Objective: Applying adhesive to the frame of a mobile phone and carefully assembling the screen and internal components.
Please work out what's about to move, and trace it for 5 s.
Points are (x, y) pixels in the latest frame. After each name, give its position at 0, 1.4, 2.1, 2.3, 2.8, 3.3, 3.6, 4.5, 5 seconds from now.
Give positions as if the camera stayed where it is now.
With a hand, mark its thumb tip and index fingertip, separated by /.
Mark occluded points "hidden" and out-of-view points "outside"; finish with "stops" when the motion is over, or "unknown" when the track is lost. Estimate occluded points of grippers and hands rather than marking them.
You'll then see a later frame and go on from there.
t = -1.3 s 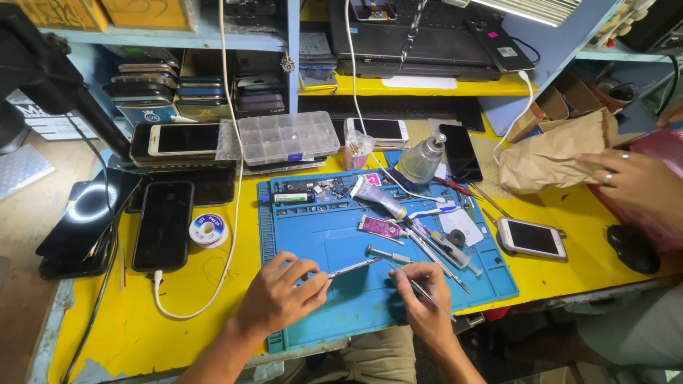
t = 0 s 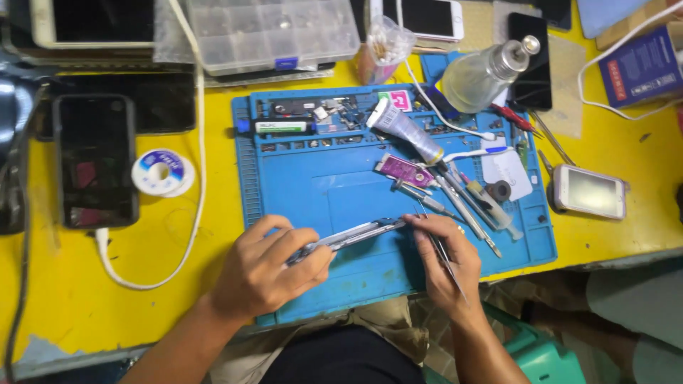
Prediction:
opened phone frame: (347, 237) (349, 216) (358, 165) (356, 173) (356, 176) (359, 178) (355, 181) (341, 197) (325, 178)
metal tweezers: (446, 261) hidden (453, 172) stops
left hand: (330, 255)/(326, 253) (373, 249)/(362, 245) (327, 179)/(334, 183) (320, 179)/(325, 185) (311, 175)/(313, 182) (309, 171)/(320, 181) (307, 168)/(318, 176) (337, 220)/(333, 145) (342, 205)/(312, 126)
right hand: (421, 235)/(417, 220) (376, 261)/(321, 188) (347, 206)/(371, 101) (343, 203)/(373, 108) (374, 175)/(389, 122) (376, 170)/(393, 123) (368, 170)/(384, 125) (346, 193)/(340, 132) (350, 199)/(353, 197)

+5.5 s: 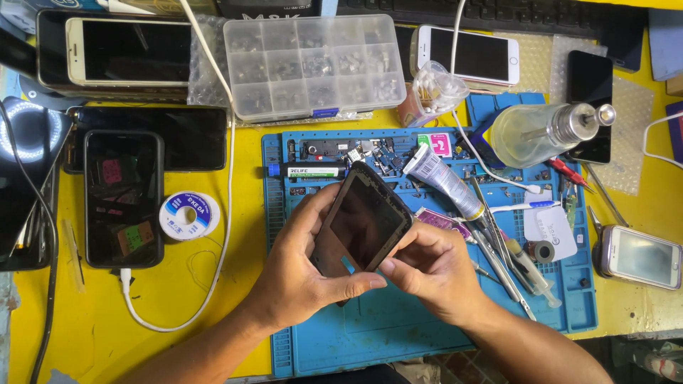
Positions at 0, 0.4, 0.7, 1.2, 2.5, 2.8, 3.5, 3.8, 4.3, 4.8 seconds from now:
opened phone frame: (359, 229) (358, 230) (348, 225) (346, 274) (360, 295) stops
replacement phone screen with orange flex cable: (23, 176) (23, 176) (23, 176) (23, 176) (23, 176) (23, 176) outside outside (24, 264) (321, 338)
left hand: (378, 283)/(346, 187) (378, 283)/(346, 188) (366, 274)/(341, 187) (353, 374)/(329, 248) unknown
right hand: (383, 266)/(387, 262) (383, 265)/(386, 262) (394, 256)/(391, 258) (381, 360)/(375, 280) (399, 206)/(403, 203) (341, 252)/(343, 245) (442, 304)/(441, 305) (442, 311)/(438, 305) (398, 336)/(399, 338) (380, 351)/(375, 329)

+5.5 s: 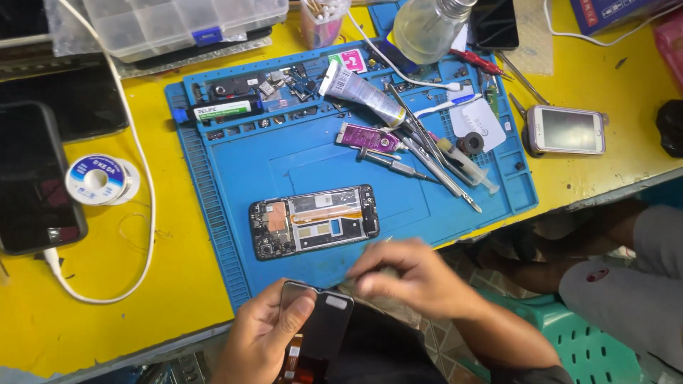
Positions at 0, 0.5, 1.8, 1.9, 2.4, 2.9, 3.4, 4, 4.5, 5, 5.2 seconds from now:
replacement phone screen with orange flex cable: (314, 339) (312, 330) (301, 323) (306, 322) (330, 349) (344, 365) (348, 368) (346, 369) (352, 356) (359, 352) (359, 354)
silver glue tube: (363, 93) (359, 89) (446, 89) stops
small razor blade: hidden hidden hidden hidden (423, 207) (375, 307) (374, 311) (374, 312) (384, 296) (385, 311) (386, 312)
left hand: (308, 301)/(317, 304) (305, 299)/(312, 307) (299, 299)/(307, 296) (301, 298)/(309, 297) (344, 311)/(338, 329) (368, 326)/(338, 348) (371, 328)/(333, 346) (371, 328)/(334, 346) (368, 318)/(334, 341) (369, 322)/(365, 340) (370, 324)/(357, 345)
right hand: (361, 285)/(352, 272) (383, 129)/(387, 97) (413, 146)/(415, 113) (413, 144)/(414, 113) (425, 190)/(434, 181) (376, 303)/(369, 292) (374, 307)/(369, 297) (376, 308)/(370, 298) (392, 290)/(391, 271) (395, 320)/(400, 315) (390, 329)/(396, 316)

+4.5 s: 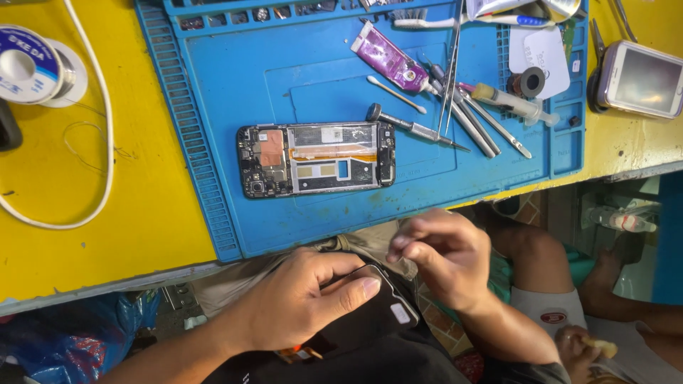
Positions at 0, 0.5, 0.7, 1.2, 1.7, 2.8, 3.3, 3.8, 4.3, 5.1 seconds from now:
opened phone frame: (316, 159) (316, 159) (316, 159) (316, 159) (316, 159) (316, 159) (316, 159) (316, 159) (330, 160) (299, 142)
replacement phone screen with orange flex cable: (352, 318) (363, 318) (361, 320) (359, 322) (356, 323) (358, 322) (311, 256) (509, 230) (483, 187) (463, 152)
small razor blade: (395, 256) (394, 274) (395, 275) (395, 281) (391, 283) (401, 278) (503, 100) (472, 57) stops
left hand: (377, 283)/(335, 303) (381, 291)/(371, 306) (381, 293)/(361, 311) (381, 295)/(367, 306) (377, 295)/(364, 310) (379, 294)/(375, 307) (276, 210)/(294, 186) (392, 209)/(412, 177) (350, 205)/(366, 133) (314, 143)/(335, 58)
right hand: (409, 254)/(411, 232) (408, 288)/(416, 285) (400, 297)/(412, 286) (393, 299)/(407, 288) (390, 297)/(403, 289) (403, 280)/(416, 281) (479, 94)/(508, 53) (476, 273)/(598, 160) (551, 170)/(464, 125) (498, 145)/(464, 97)

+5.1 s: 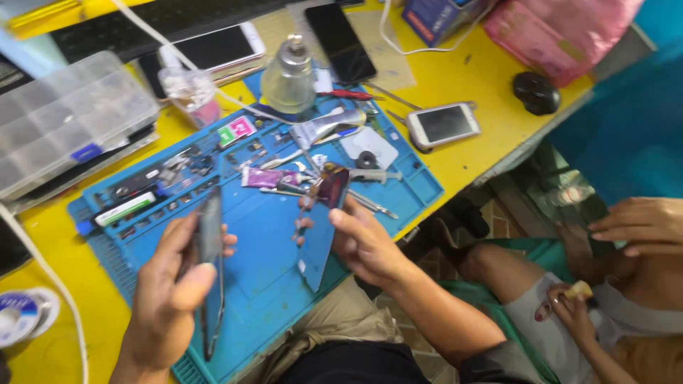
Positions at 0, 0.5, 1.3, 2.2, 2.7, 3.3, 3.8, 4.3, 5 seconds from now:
opened phone frame: (211, 272) (193, 262) (243, 290) (261, 281) (236, 301) (217, 301) (212, 333) (207, 337) (191, 353)
replacement phone screen with orange flex cable: (323, 226) (333, 214) (366, 199) (370, 206) (306, 247) (262, 280) (278, 300) stops
left hand: (212, 269)/(216, 213) (160, 231)/(217, 200) (368, 276)/(379, 263) (303, 295)/(285, 234) (248, 343)/(225, 236) (252, 347)/(211, 244) (255, 376)/(228, 274) (254, 379)/(227, 278) (259, 372)/(217, 281)
right hand: (331, 215)/(312, 193) (358, 183)/(300, 195) (397, 173)/(338, 175) (405, 200)/(341, 186) (325, 306)/(306, 209) (292, 335)/(264, 251) (295, 340)/(268, 287) (293, 340)/(265, 291) (306, 334)/(277, 275)

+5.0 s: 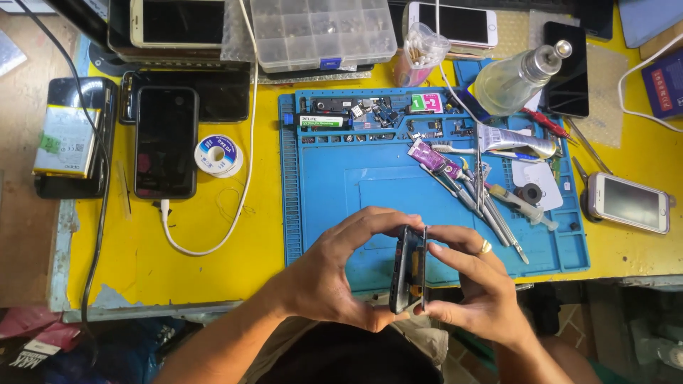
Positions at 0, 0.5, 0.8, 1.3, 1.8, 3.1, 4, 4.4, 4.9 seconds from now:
opened phone frame: (402, 269) (391, 252) (388, 244) (388, 247) (388, 238) (367, 263) (360, 264) (361, 264) (362, 241)
replacement phone screen with orange flex cable: (423, 269) (418, 262) (405, 255) (400, 258) (414, 251) (380, 268) (374, 269) (371, 270) (373, 261)
left hand: (399, 317)/(413, 224) (370, 298)/(378, 208) (346, 255)/(340, 259) (345, 229)/(335, 247) (343, 206)/(347, 184) (354, 320)/(360, 229) (352, 321)/(355, 232) (349, 323)/(346, 237) (341, 294)/(335, 249)
right hand: (427, 311)/(433, 247) (414, 294)/(421, 242) (404, 284)/(402, 236) (404, 285)/(398, 237) (410, 286)/(420, 230) (376, 307)/(377, 260) (370, 307)/(366, 260) (367, 300)/(362, 264) (375, 279)/(351, 267)

